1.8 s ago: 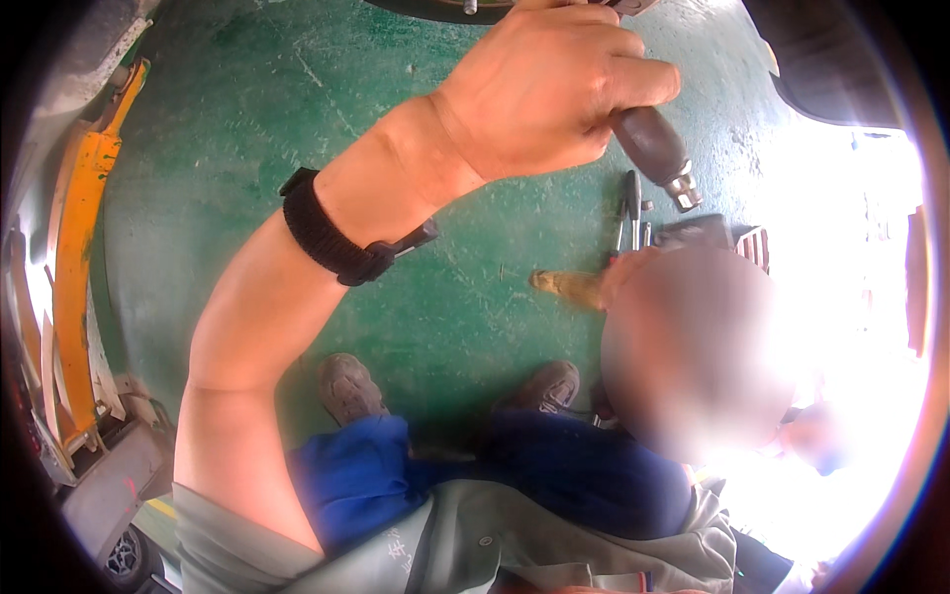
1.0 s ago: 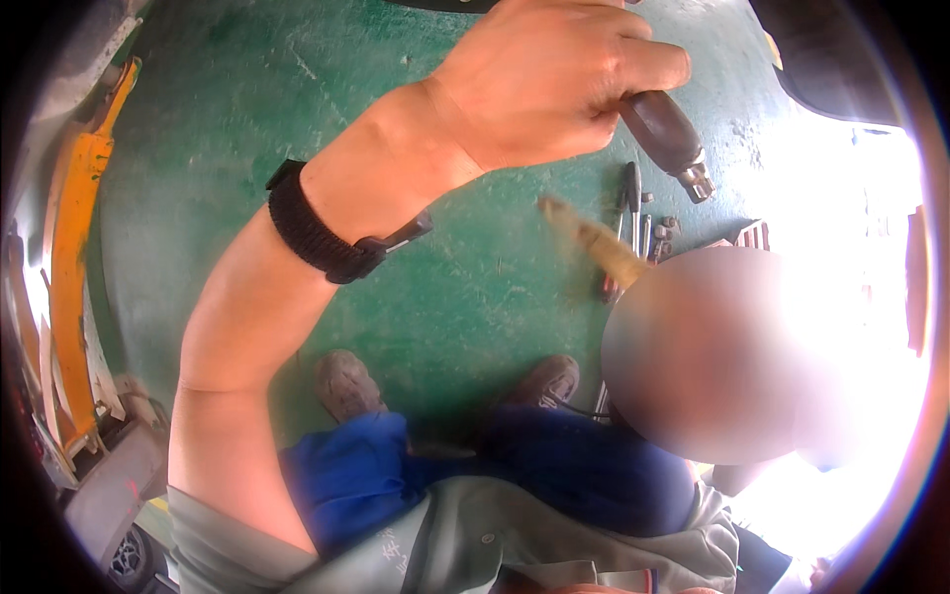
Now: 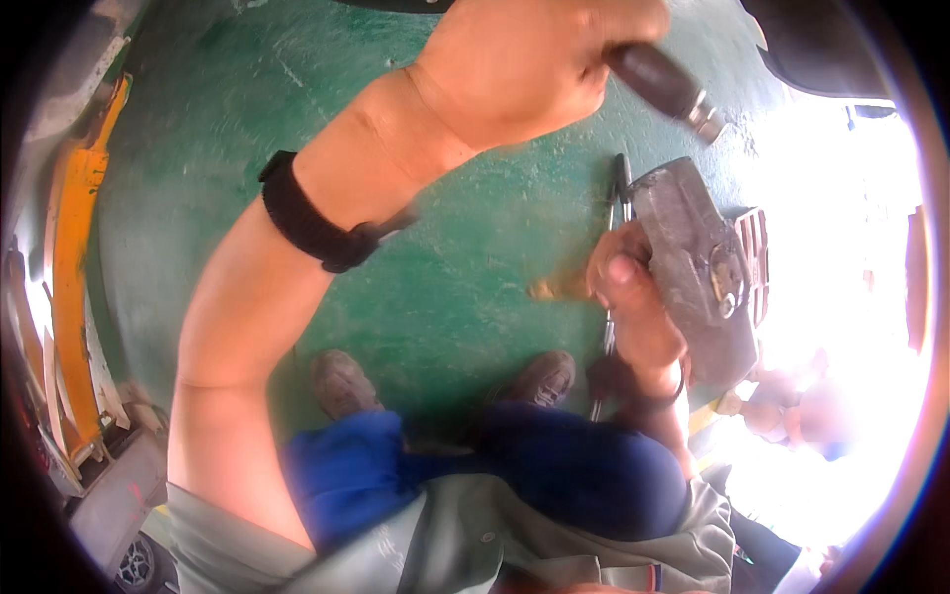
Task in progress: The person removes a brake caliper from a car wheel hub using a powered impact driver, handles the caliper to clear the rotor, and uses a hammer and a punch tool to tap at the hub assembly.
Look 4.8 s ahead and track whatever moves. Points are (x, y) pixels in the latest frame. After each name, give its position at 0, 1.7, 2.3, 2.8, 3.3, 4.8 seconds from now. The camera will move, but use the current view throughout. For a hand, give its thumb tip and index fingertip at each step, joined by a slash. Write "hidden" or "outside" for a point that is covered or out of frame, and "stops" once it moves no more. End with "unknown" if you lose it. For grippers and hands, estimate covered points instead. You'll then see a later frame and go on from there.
large dark-handled screwdriver: (594, 36) (386, 157) (447, 121) (536, 92) (522, 72) (522, 69)
wooden-handled sledge hammer: (646, 278) (559, 243) (592, 268) (482, 214) hidden (609, 316)
left hand: (598, 69)/(654, 40) (401, 169)/(405, 160) (477, 167)/(482, 153) (585, 167)/(593, 131) (571, 138)/(567, 140) (555, 115)/(584, 66)
right hand: (644, 287)/(644, 287) (510, 225)/(528, 216) (492, 255)/(501, 230) (491, 257)/(498, 232) (484, 253)/(488, 228) (558, 305)/(579, 276)

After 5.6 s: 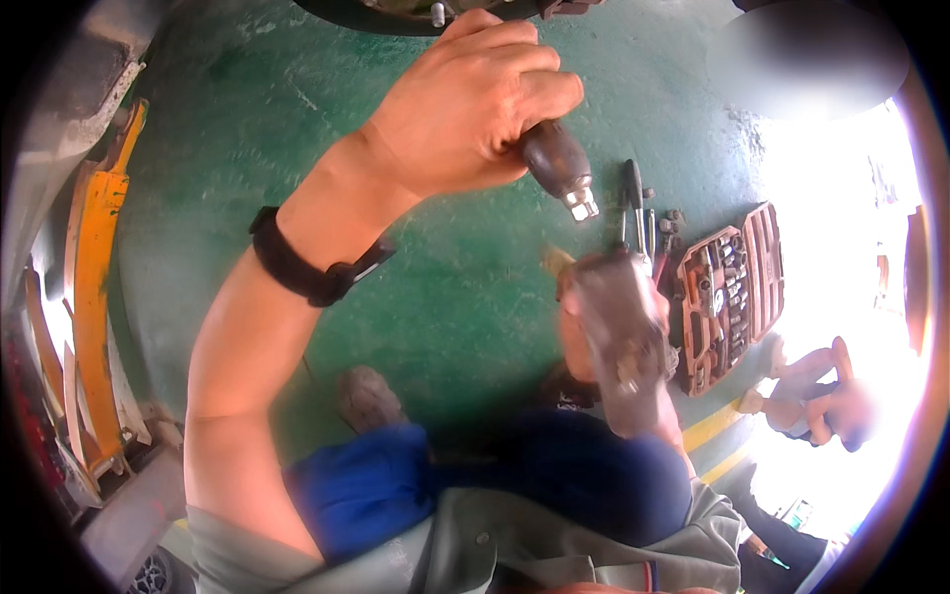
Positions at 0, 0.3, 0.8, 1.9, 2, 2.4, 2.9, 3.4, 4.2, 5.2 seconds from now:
large dark-handled screwdriver: (515, 98) (527, 93) (513, 95) (508, 98) (501, 96) (489, 95) (465, 94) (474, 101) (497, 98) (470, 125)
wooden-handled sledge hammer: (606, 319) (605, 300) (598, 319) (603, 314) (606, 342) (607, 351) (566, 295) (574, 331) (497, 229) (472, 225)
left hand: (538, 139)/(550, 108) (539, 134)/(566, 108) (530, 139)/(556, 116) (512, 130)/(537, 110) (506, 130)/(531, 109) (503, 126)/(532, 104) (494, 122)/(533, 104) (479, 117)/(519, 97) (318, 83)/(302, 56) (415, 67)/(438, 116)
right hand: (569, 300)/(577, 289) (569, 294)/(585, 267) (557, 296)/(572, 282) (559, 301)/(573, 288) (549, 341)/(571, 317) (550, 343)/(573, 337) (531, 300)/(552, 289) (524, 304)/(546, 292) (467, 222)/(470, 202) (385, 120)/(387, 135)

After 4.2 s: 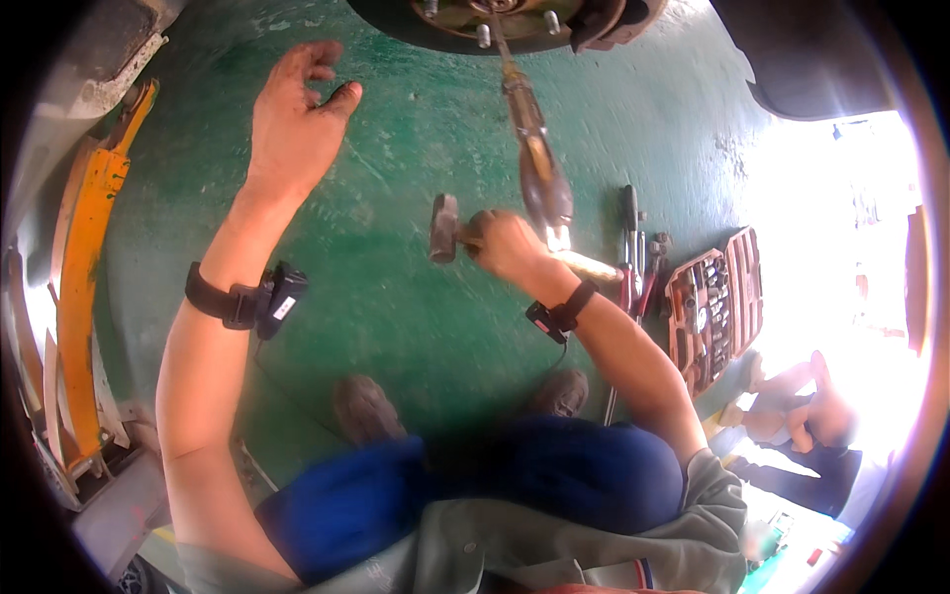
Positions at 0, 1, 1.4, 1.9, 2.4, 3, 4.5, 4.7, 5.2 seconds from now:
large dark-handled screwdriver: (527, 119) (501, 142) (546, 142) (546, 156) (550, 143) (508, 157) (604, 149) (610, 145) (549, 147)
wooden-handled sledge hammer: (505, 244) (487, 225) (471, 209) stops
left hand: (357, 84)/(343, 54) (469, 82)/(486, 131) (511, 90)/(534, 129) (520, 86)/(541, 117) (515, 75)/(549, 105) (504, 78)/(519, 120) (583, 91)/(589, 108) (583, 84)/(589, 104) (543, 70)/(559, 101)
right hand: (474, 235)/(478, 216) (435, 128)/(436, 143) (491, 140)/(494, 157) (481, 145)/(494, 159) (547, 92)/(518, 135) (507, 108)/(480, 169) (593, 166)/(580, 144) (598, 158)/(586, 140) (561, 124)/(533, 155)

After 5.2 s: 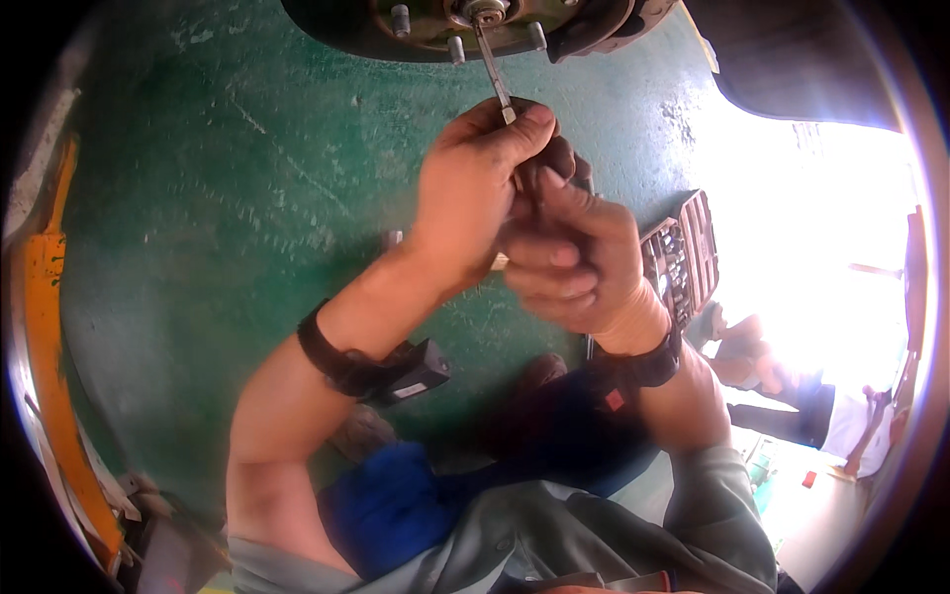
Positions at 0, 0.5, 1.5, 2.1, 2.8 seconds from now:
large dark-handled screwdriver: (527, 166) (526, 186) (504, 183) (550, 159) (558, 151)
left hand: (538, 101)/(552, 135) (526, 140)/(545, 144) (498, 108)/(533, 125) (578, 147)/(577, 148) (579, 142)/(579, 145)
right hand: (555, 160)/(532, 202) (522, 210)/(507, 225) (489, 188)/(476, 220) (545, 207)/(542, 221) (557, 203)/(554, 222)

